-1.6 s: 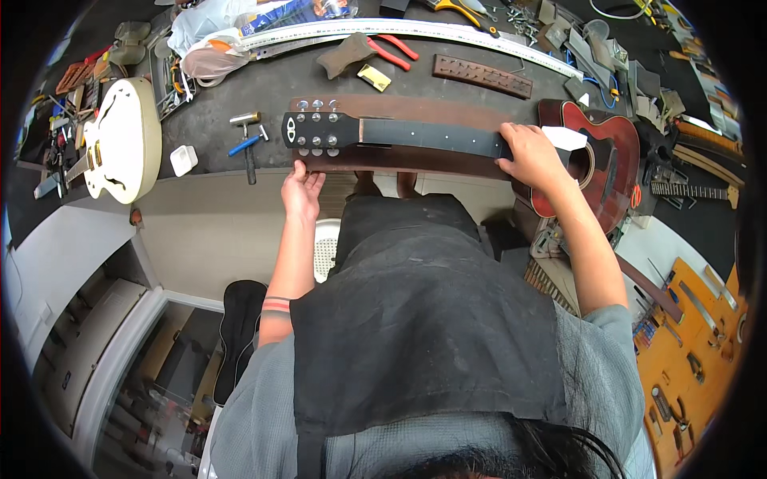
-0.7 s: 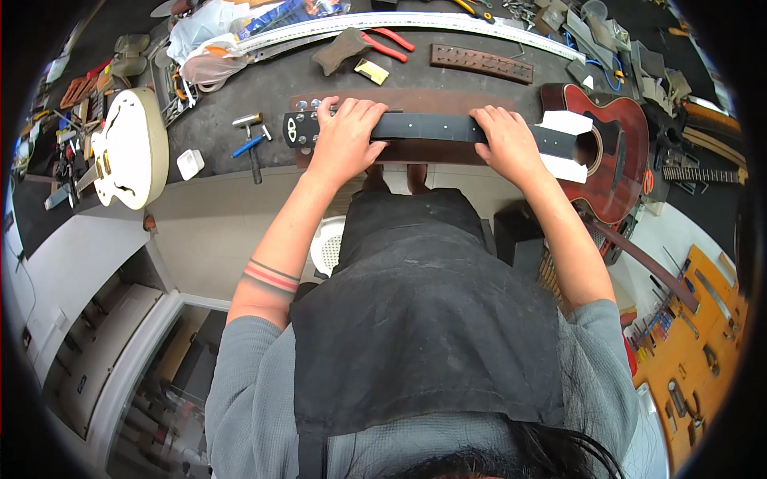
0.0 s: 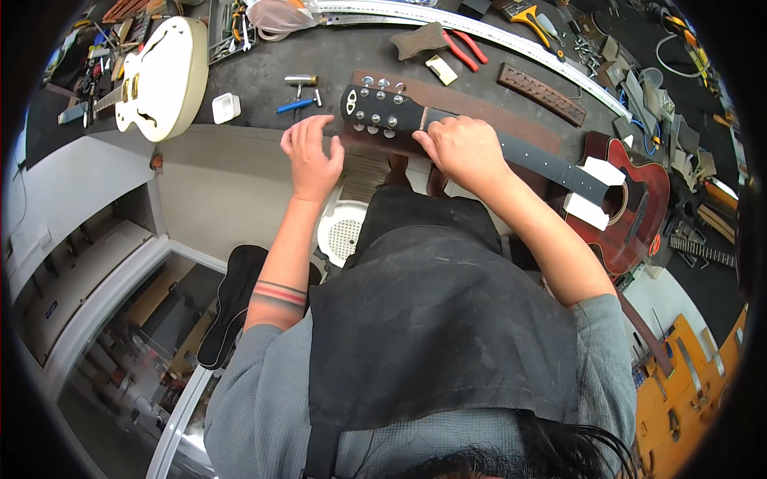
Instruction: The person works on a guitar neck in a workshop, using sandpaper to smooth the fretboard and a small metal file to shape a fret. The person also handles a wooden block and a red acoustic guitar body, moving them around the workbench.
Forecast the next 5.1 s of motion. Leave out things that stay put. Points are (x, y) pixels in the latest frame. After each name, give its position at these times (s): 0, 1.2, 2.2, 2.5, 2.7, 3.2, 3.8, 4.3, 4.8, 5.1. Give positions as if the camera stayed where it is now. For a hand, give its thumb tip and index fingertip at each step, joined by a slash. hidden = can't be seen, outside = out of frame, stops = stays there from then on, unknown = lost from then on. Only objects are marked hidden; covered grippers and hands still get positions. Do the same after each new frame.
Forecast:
red acoustic guitar: (581, 182) (587, 182) (587, 182) (597, 188) (594, 184) (593, 182) (590, 175) (617, 138) stops
white plastic stool: (343, 234) (343, 234) (343, 234) (343, 234) (343, 234) (357, 247) (339, 241) (330, 216) hidden hidden
left hand: (335, 140)/(331, 118) (353, 151)/(349, 149) (358, 124)/(359, 132) (363, 119)/(358, 126) (356, 136)/(353, 138) (365, 219)/(359, 218) (347, 208)/(343, 207) (359, 220)/(362, 208) (368, 187)/(367, 177) (367, 177)/(366, 169)
right hand: (418, 137)/(443, 144) (449, 184)/(462, 189) (476, 183)/(483, 189) (423, 119)/(446, 123) (411, 114)/(437, 116) (414, 107)/(437, 109) (429, 117)/(451, 118) (533, 85)/(535, 75) (539, 70)/(540, 68) (534, 107)/(537, 102)

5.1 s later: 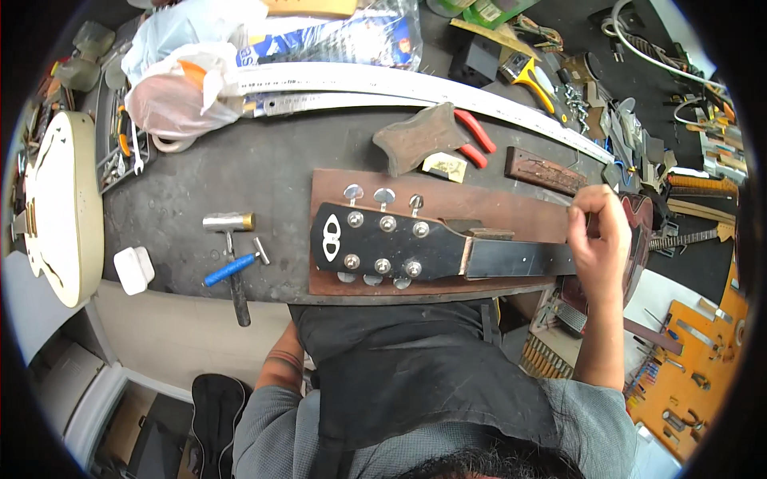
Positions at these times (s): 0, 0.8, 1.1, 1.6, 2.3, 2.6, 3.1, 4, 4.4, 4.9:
short fret wire: hidden (565, 290) (558, 349) (529, 356) (489, 353) hidden hidden hidden hidden hidden
clear plastic tool drawer: hidden hidden hidden (567, 433) (551, 420) (545, 425) stops
left hand: (325, 293)/(321, 282) (279, 282)/(276, 275) (446, 338)/(441, 330) (541, 355)/(533, 356) (488, 356)/(490, 354) (487, 356)/(489, 354) (487, 357)/(489, 356) (486, 360)/(488, 358) stops
right hand: (574, 213)/(582, 210) (570, 302)/(582, 308) (557, 357)/(567, 366) (558, 385)/(558, 384) (548, 424)/(550, 421) (536, 431)/(536, 428) (526, 438)/(526, 435) (531, 439)/(531, 437) (526, 439)/(525, 440) (532, 437)/(535, 435)

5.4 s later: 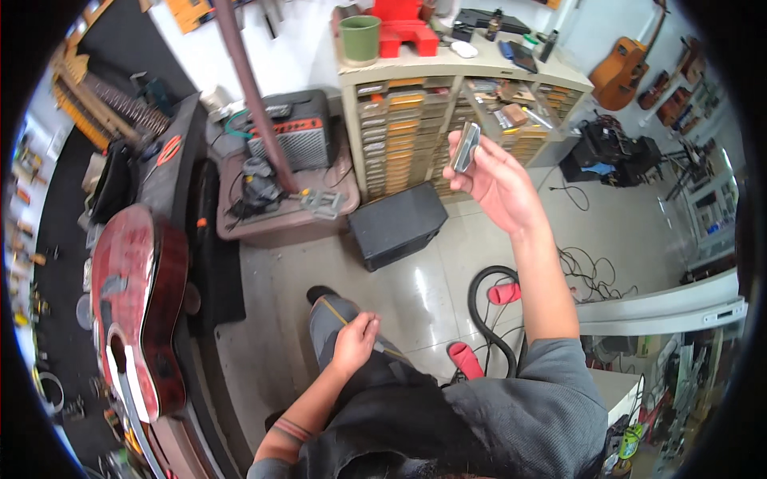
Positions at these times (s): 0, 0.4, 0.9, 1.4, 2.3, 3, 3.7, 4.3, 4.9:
small metal fret file block: (466, 147) (314, 326) outside outside outside hidden hidden hidden hidden
left hand: (376, 322)/(375, 322) (288, 374)/(301, 371) outside outside outside (281, 450)/(276, 437) (304, 449)/(303, 437) (325, 462)/(320, 446) outside
right hand: (481, 145)/(451, 134) (317, 319)/(281, 306) outside/(225, 465) outside outside (36, 337)/(36, 329) (51, 324)/(53, 322) (52, 297)/(55, 294) (42, 295)/(44, 292)

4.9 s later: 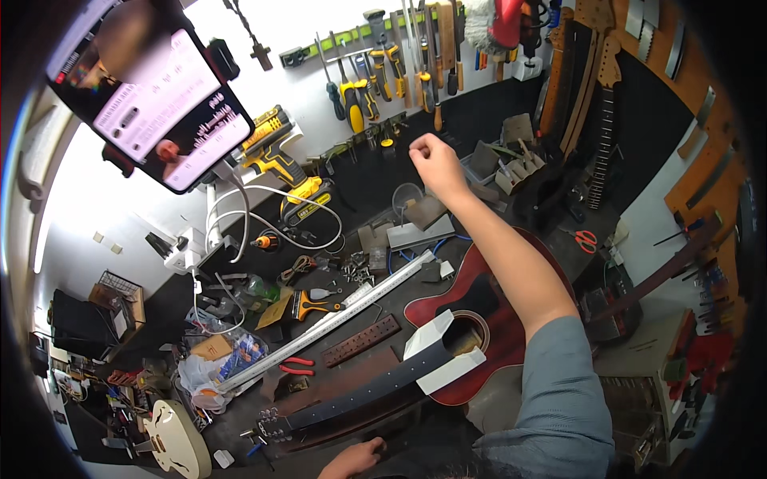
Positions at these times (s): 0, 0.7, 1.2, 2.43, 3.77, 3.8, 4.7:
small metal fret file block: hidden hidden hidden (270, 437) (294, 442) stops
thin metal screwdriver: hidden (414, 34) (445, 66) (291, 440) (325, 441) (324, 441) (324, 448)
left hand: (378, 458)/(382, 447) (340, 460)/(344, 443) (334, 429)/(328, 405) (281, 450)/(267, 419) (292, 443)/(300, 429) (293, 442)/(300, 428) (306, 453)/(298, 420)
right hand: (413, 152)/(414, 150) (417, 14)/(418, 8) (455, 43)/(458, 43) (316, 452)/(296, 438) (338, 448)/(339, 446) (337, 446)/(338, 443) (342, 453)/(343, 453)

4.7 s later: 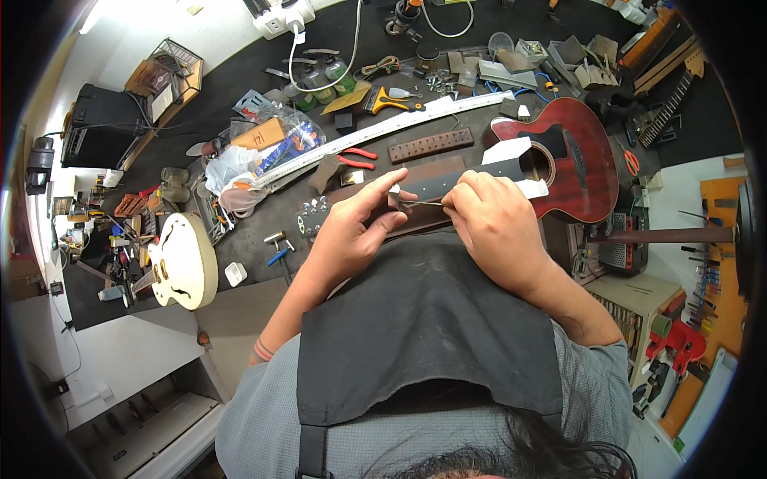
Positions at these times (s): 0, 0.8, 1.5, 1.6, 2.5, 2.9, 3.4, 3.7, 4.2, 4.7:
small metal fret file block: (395, 200) (420, 227) (408, 206) (406, 205) (410, 203) (409, 195) (418, 213) (416, 217) (423, 233) (422, 242)
small brass plate: hidden hidden (441, 201) (440, 199) (443, 195) (450, 197) (440, 212) (432, 220) (430, 232) (430, 241)
thin metal screwdriver: (436, 202) (449, 196) (487, 184) (489, 188) (490, 176) (493, 180) (475, 183) (466, 191) (462, 195) (458, 200)
left hand: (398, 218)/(405, 171) (420, 235)/(432, 194) (431, 223)/(428, 190) (432, 220)/(424, 185) (431, 220)/(426, 183) (426, 210)/(426, 183) (415, 204)/(424, 188) (415, 210)/(416, 199) (423, 228)/(423, 217) (420, 240)/(426, 215)
right hand: (455, 210)/(460, 207) (430, 216)/(432, 218) (451, 196)/(438, 192) (452, 198)/(437, 188) (454, 189)/(436, 173) (458, 191)/(448, 189) (447, 201)/(445, 207) (439, 211)/(437, 216) (435, 218)/(434, 226) (435, 229)/(435, 233)

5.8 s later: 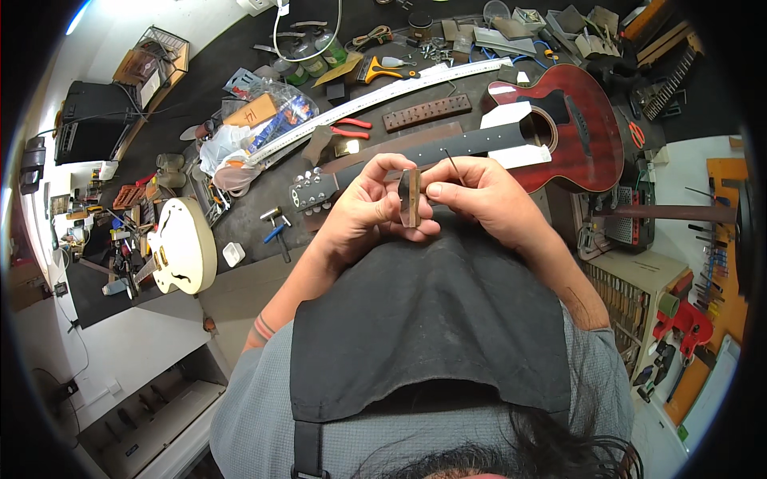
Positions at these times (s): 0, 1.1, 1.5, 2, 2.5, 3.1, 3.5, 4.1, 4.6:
small metal fret file block: (407, 199) (398, 178) (399, 178) (400, 175) (400, 176) (402, 179) (400, 183) (405, 196) (406, 205)
small brass plate: (416, 198) (410, 184) (411, 184) (408, 181) hidden hidden hidden hidden hidden
thin metal screwdriver: (455, 168) (441, 186) (441, 185) (440, 181) (439, 182) (437, 183) (430, 185) (431, 193) (428, 191)
left hand: (394, 192)/(409, 164) (406, 195)/(397, 152) (406, 195)/(397, 153) (408, 192)/(396, 151) (410, 196)/(396, 154) (413, 200)/(398, 159) (414, 204)/(397, 164) (408, 210)/(410, 172) (406, 200)/(411, 182)
right hand: (430, 190)/(419, 189) (464, 196)/(465, 189) (465, 197)/(465, 189) (457, 197)/(462, 188) (456, 198)/(461, 189) (453, 194)/(460, 188) (450, 200)/(451, 190) stops

